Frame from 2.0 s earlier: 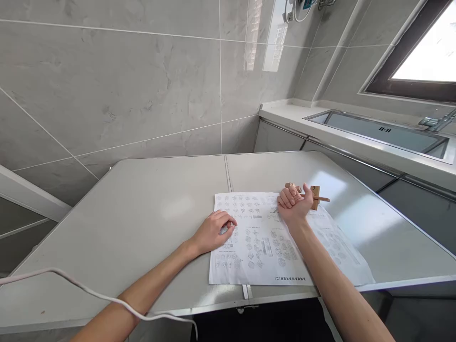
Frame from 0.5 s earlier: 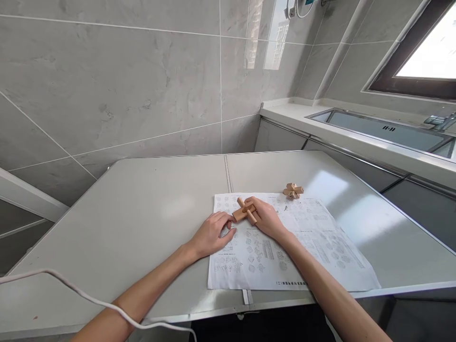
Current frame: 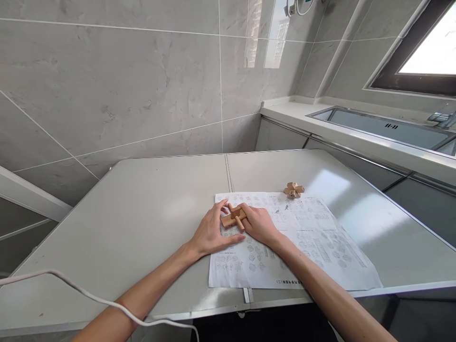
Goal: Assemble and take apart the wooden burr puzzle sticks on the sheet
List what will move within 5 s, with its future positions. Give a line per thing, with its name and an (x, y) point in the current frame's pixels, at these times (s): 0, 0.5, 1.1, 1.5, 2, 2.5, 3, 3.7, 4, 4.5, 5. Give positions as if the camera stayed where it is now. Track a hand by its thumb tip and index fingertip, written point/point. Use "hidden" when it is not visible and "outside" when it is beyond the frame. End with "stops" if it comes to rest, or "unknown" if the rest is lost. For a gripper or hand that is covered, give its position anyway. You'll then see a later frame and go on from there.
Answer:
flat slotted wooden puzzle slat: (236, 217) (233, 222) (233, 221) (232, 222) (231, 223) (231, 222) (230, 221) (230, 220) (229, 221) stops
left hand: (243, 238)/(229, 201) (242, 237)/(233, 206) (240, 236)/(231, 207) (240, 235)/(229, 206) (239, 238)/(231, 207) (237, 236)/(232, 206) (238, 235)/(228, 198) (238, 237)/(229, 201) (236, 237)/(230, 204) (235, 237)/(230, 203) (229, 223)/(232, 204)
right hand: (246, 218)/(239, 216) (243, 221)/(235, 219) (243, 220)/(236, 215) (241, 205)/(248, 218) (237, 209)/(239, 217) (237, 211)/(240, 218) (238, 214)/(242, 215) (238, 215)/(237, 215) (238, 219)/(238, 219) (238, 222)/(236, 220) (235, 221)/(240, 223)

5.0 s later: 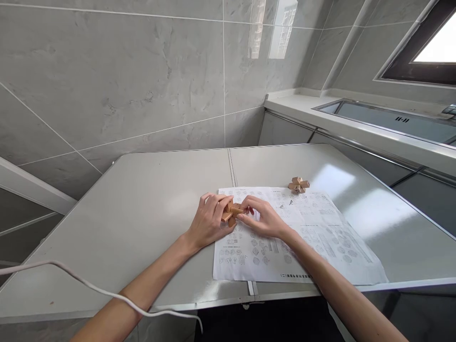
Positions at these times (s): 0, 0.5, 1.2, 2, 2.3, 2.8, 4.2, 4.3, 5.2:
flat wooden puzzle slat with side notch: (237, 209) (237, 212) (237, 211) (240, 208) (244, 199) (244, 200) (241, 206) stops
flat notched wooden puzzle slat: (228, 211) (228, 213) (224, 214) (213, 194) (223, 202) stops
flat slotted wooden puzzle slat: (229, 216) (230, 215) (231, 213) (236, 210) (242, 199) (240, 200) (231, 209) stops
left hand: (233, 217)/(236, 197) (236, 224)/(237, 197) (236, 215)/(227, 191) (220, 195)/(208, 185) (231, 213)/(219, 190) (231, 213)/(222, 190) (239, 227)/(227, 189) (239, 227)/(226, 189) (240, 231)/(228, 192)
right hand: (239, 215)/(244, 217) (242, 209)/(248, 217) (243, 207)/(251, 216) (249, 201)/(254, 211) (255, 193)/(262, 204) (254, 193)/(262, 205) (249, 200)/(258, 209) (252, 198)/(260, 208) (244, 204)/(246, 213)

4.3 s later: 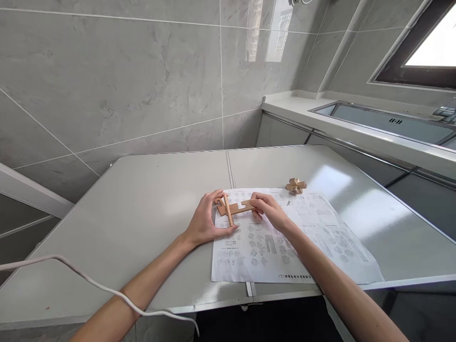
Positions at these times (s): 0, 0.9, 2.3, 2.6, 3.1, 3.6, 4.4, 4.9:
flat wooden puzzle slat with side notch: (239, 207) (239, 211) (243, 197) (242, 197) (240, 199) (239, 201) (236, 203) (233, 202)
flat slotted wooden puzzle slat: (228, 210) (230, 213) (212, 203) (213, 206) (213, 206) (214, 208) (220, 210) (219, 208)
left hand: (237, 229)/(224, 191) (238, 233)/(226, 194) (225, 213)/(214, 191) (223, 218)/(217, 193) (224, 218)/(218, 195) (224, 217)/(218, 194) (230, 220)/(224, 197) (229, 217)/(221, 196)
right hand: (250, 200)/(258, 210) (242, 206)/(244, 214) (249, 197)/(246, 198) (248, 199)/(247, 200) (245, 200)/(250, 208) (244, 202)/(245, 202) (238, 214)/(238, 203) (240, 210)/(235, 204)

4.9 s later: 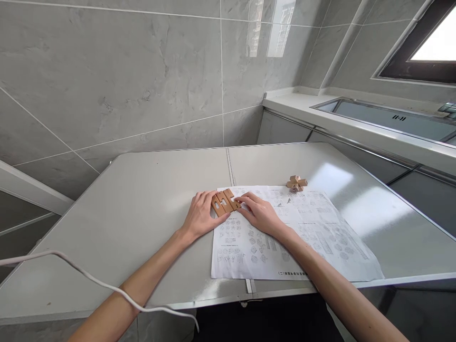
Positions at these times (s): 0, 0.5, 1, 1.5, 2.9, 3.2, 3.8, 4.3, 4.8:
wooden burr puzzle of square sticks: (296, 183) (296, 183) (296, 183) (295, 181) (234, 220) (234, 218) (229, 212) stops
left hand: (228, 214)/(220, 193) (228, 213)/(219, 191) (231, 219)/(232, 218) (231, 219)/(234, 219) (241, 240)/(236, 211) (240, 238)/(235, 210) (241, 227)/(226, 208) (234, 215)/(223, 214) (237, 216)/(228, 216)
right hand: (240, 207)/(235, 201) (241, 204)/(238, 200) (290, 175)/(284, 180) (295, 178)/(293, 185) (239, 228)/(239, 232) (235, 226)/(238, 228) (235, 216)/(232, 212) (233, 218)/(234, 203) (231, 228)/(225, 203)

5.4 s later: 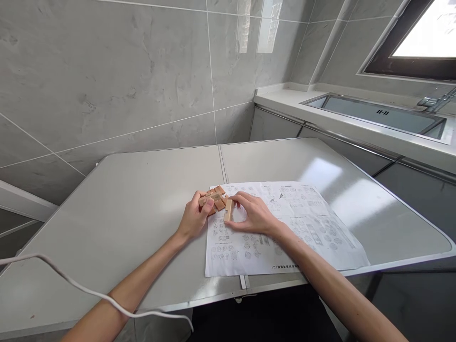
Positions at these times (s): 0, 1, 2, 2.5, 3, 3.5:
wooden burr puzzle of square sticks: (213, 200) (221, 207) (223, 218) (224, 219) (224, 219) (216, 222)
light square wooden puzzle stick: (229, 211) (231, 217) (231, 217) (231, 217) (231, 217) (220, 222)
notched square wooden puzzle stick: hidden (222, 206) (244, 206) (240, 218) (239, 219) (226, 223)
left hand: (214, 197)/(210, 202) (231, 222)/(221, 203) (229, 229)/(225, 208) (229, 233)/(229, 208) (229, 232)/(231, 205) (214, 200)/(218, 197)
right hand: (227, 222)/(228, 204) (229, 206)/(228, 206) (243, 192)/(247, 204) (234, 201)/(238, 209) (231, 201)/(237, 207) (227, 210)/(226, 212)

